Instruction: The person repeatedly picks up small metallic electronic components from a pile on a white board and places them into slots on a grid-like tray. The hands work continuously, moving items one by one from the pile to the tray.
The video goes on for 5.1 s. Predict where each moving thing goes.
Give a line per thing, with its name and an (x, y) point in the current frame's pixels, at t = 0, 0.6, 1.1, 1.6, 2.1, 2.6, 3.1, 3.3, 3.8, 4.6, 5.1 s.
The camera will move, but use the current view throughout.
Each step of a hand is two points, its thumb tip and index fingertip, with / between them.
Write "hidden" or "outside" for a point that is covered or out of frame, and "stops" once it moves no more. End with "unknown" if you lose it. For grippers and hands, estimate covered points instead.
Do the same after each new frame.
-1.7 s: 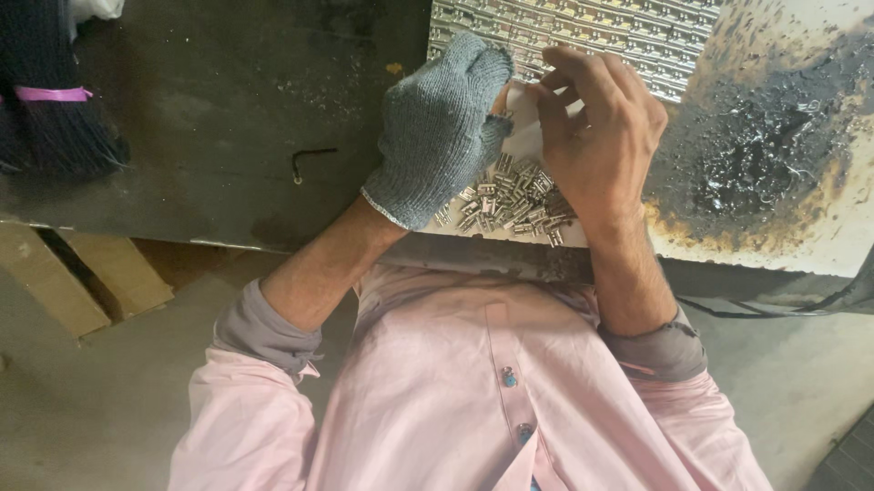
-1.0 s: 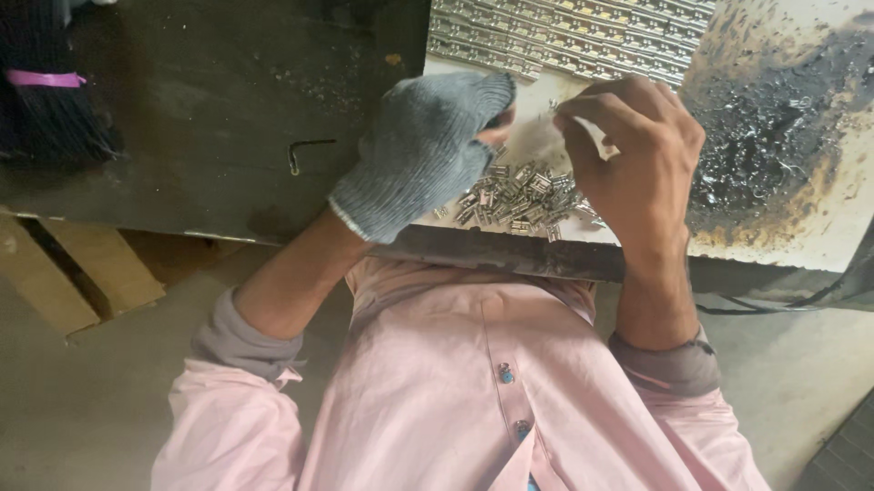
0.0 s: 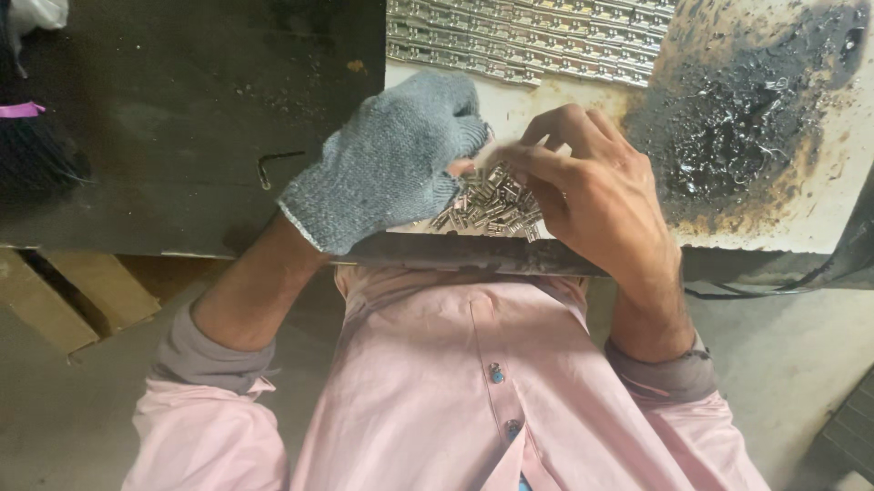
small metal connector: hidden (566, 123) (569, 93) (566, 87) (566, 87) (566, 87) hidden hidden hidden hidden hidden
small metal connector: hidden hidden hidden hidden hidden hidden hidden hidden (571, 208) (601, 164) (637, 102)
left hand: (470, 168)/(474, 138) (500, 160)/(513, 134) (546, 106)/(546, 90) (509, 145)/(525, 117) (492, 195)/(488, 173) (534, 147)/(536, 127) (576, 130)/(583, 99) (576, 125)/(575, 86) (565, 200)/(568, 169) (558, 190)/(553, 170) (601, 141)/(618, 112)
right hand: (528, 179)/(509, 161) (589, 135)/(578, 116) (589, 113)/(579, 91) (563, 160)/(556, 142) (567, 178)/(575, 167) (595, 158)/(585, 141) (620, 115)/(612, 95) (619, 109)/(624, 73) (586, 208)/(588, 192) (611, 172)/(612, 163) (641, 129)/(644, 109)

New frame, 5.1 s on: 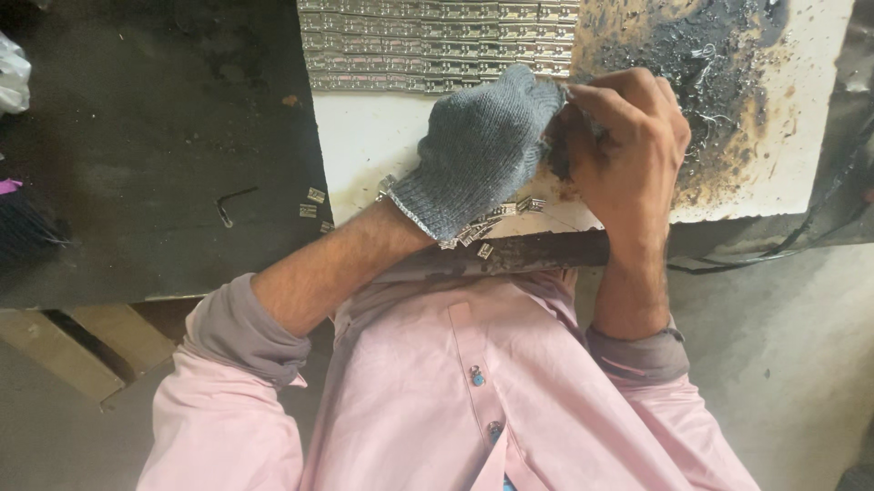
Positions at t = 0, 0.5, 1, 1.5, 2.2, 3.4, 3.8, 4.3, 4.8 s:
small metal connector: hidden hidden hidden hidden (328, 119) (322, 93) (316, 98) hidden hidden
left hand: (542, 133)/(549, 102) (540, 132)/(540, 80) (499, 180)/(510, 155) (440, 158)/(437, 131) (326, 122)/(319, 112) (325, 99)/(308, 78) (376, 168)/(365, 165) (382, 142)/(361, 135) (380, 139)/(368, 109)
right hand: (578, 115)/(575, 95) (573, 105)/(585, 69) (546, 212)/(545, 190) (509, 183)/(503, 168) (376, 118)/(354, 100) (366, 106)/(367, 95) (483, 163)/(482, 154) (435, 150)/(416, 137) (414, 122)/(402, 108)

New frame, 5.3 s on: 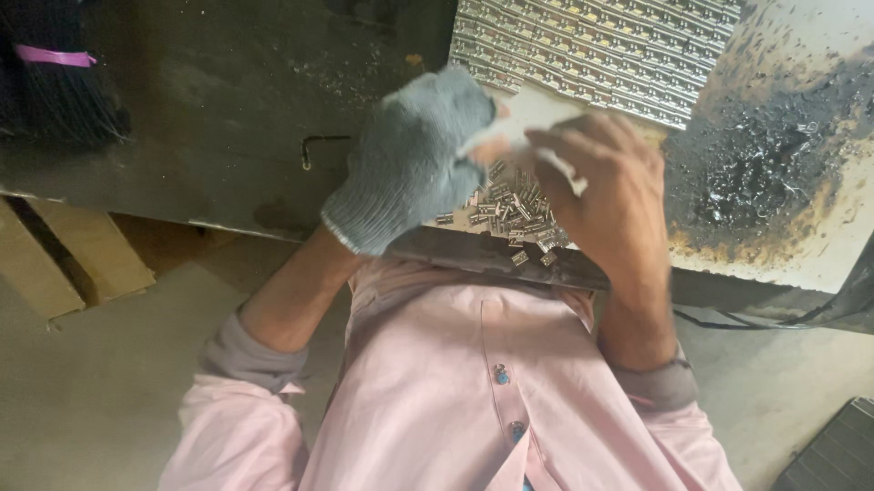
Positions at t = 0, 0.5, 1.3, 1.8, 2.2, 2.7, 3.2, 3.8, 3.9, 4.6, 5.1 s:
small metal connector: hidden hidden hidden hidden hidden hidden (592, 142) (607, 122) (602, 117) hidden hidden
small metal connector: hidden hidden hidden hidden hidden hidden hidden hidden hidden (622, 170) (635, 130)
left hand: (498, 145)/(492, 111) (497, 156)/(501, 134) (518, 138)/(520, 108) (509, 156)/(515, 135) (534, 162)/(540, 138) (560, 132)/(550, 115) (554, 165)/(569, 142) (574, 156)/(589, 126) (573, 154)/(587, 117) (586, 179)/(594, 145) (604, 157)/(620, 122)
right hand: (530, 157)/(531, 134) (560, 133)/(556, 116) (547, 147)/(545, 127) (578, 145)/(578, 128) (591, 154)/(589, 135) (590, 126)/(592, 104) (609, 162)/(605, 153) (619, 145)/(616, 128) (618, 141)/(615, 124) (629, 183)/(632, 164) (643, 147)/(645, 126)

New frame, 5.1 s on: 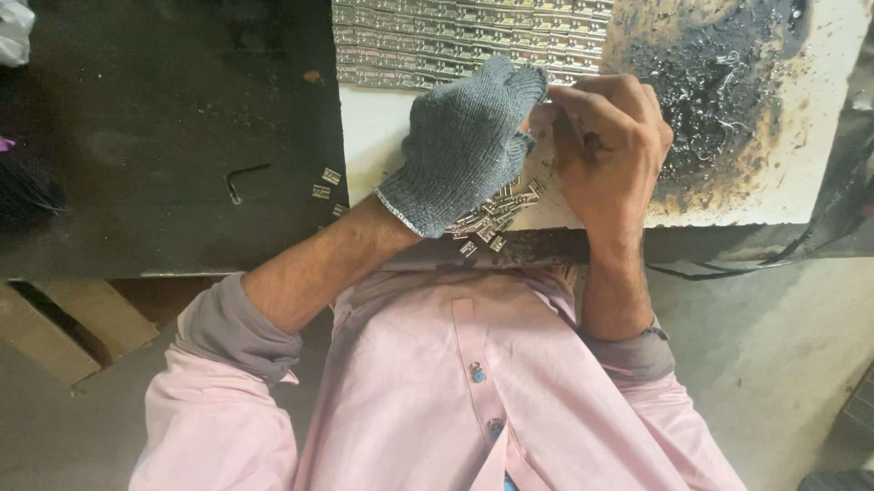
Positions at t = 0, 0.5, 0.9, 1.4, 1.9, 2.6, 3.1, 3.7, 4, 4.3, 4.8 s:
small metal connector: hidden hidden hidden (562, 166) (586, 111) (582, 97) (582, 97) hidden hidden hidden hidden
left hand: (528, 129)/(532, 91) (521, 175)/(526, 149) (533, 171)/(533, 147) (530, 159)/(538, 135) (565, 134)/(566, 109) (526, 194)/(544, 171) (518, 181)/(523, 169) (376, 135)/(370, 128) (356, 120)/(344, 106) (348, 109)/(347, 79) (344, 89)/(333, 77)
right hand: (563, 110)/(557, 89) (557, 177)/(548, 166) (564, 176)/(564, 156) (573, 160)/(580, 148) (593, 127)/(597, 104) (573, 193)/(572, 173) (587, 143)/(581, 125) (432, 135)/(419, 125) (392, 130)/(372, 115) (388, 112)/(370, 95) (387, 102)/(381, 94)

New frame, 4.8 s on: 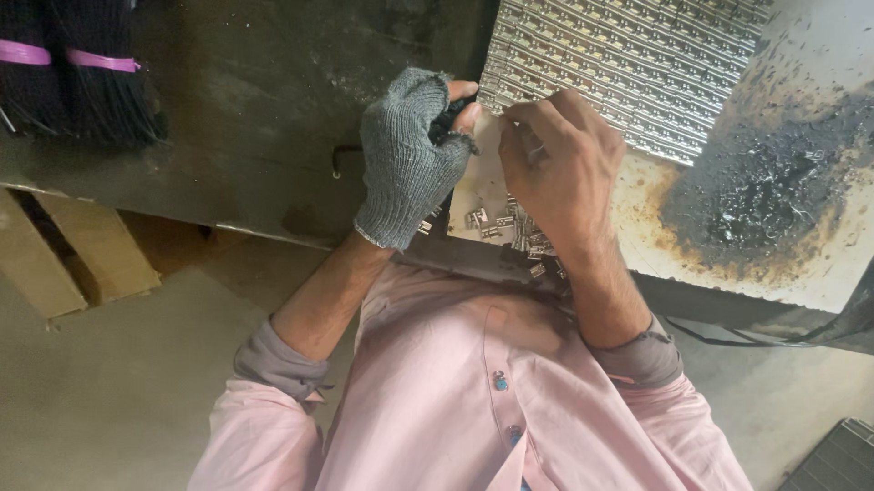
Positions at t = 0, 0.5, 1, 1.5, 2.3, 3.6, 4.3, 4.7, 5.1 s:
left hand: (481, 102)/(471, 89) (496, 130)/(469, 99) (489, 127)/(469, 101) (484, 109)/(470, 87) unknown
right hand: (512, 123)/(510, 115) (512, 129)/(516, 119) (511, 128)/(512, 114) (508, 118)/(508, 107) (552, 144)/(559, 122) (561, 173)/(553, 162) (556, 181)/(552, 165) (559, 180)/(556, 161) (563, 177)/(560, 160)

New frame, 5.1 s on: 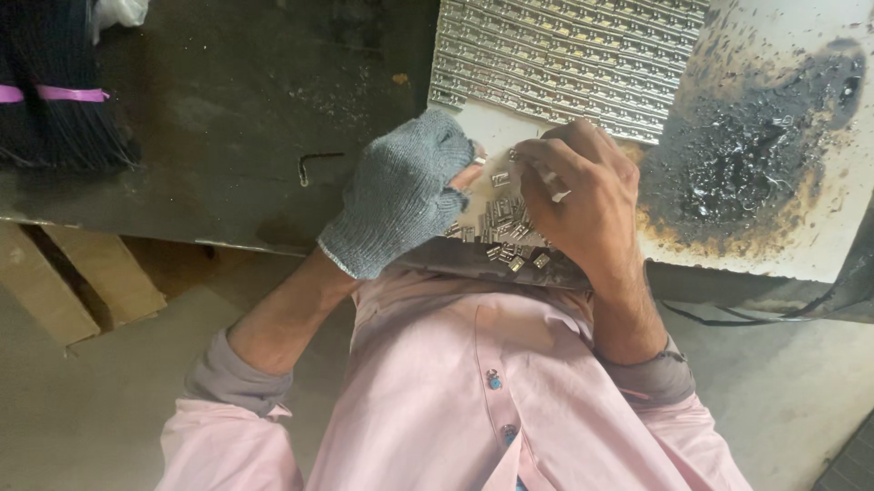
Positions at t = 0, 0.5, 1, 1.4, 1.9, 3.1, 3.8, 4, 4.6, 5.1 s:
small metal connector: hidden hidden hidden hidden hidden hidden hidden (525, 184) (551, 193) (586, 172)
left hand: (478, 173)/(473, 150) (469, 141)/(476, 89) (456, 209)/(454, 192) (508, 186)/(500, 172) (488, 176)/(491, 155) (493, 228)/(484, 200) (526, 189)/(521, 164) (529, 189)/(528, 169) (543, 206)/(546, 182) (526, 187)/(527, 170)
right hand: (525, 165)/(519, 148) (501, 127)/(496, 109) (525, 167)/(516, 156) (523, 196)/(526, 175) (549, 161)/(543, 150) (532, 169)/(527, 159) (545, 190)/(545, 165) (540, 189)/(546, 177) (558, 206)/(565, 187) (580, 179)/(587, 172)

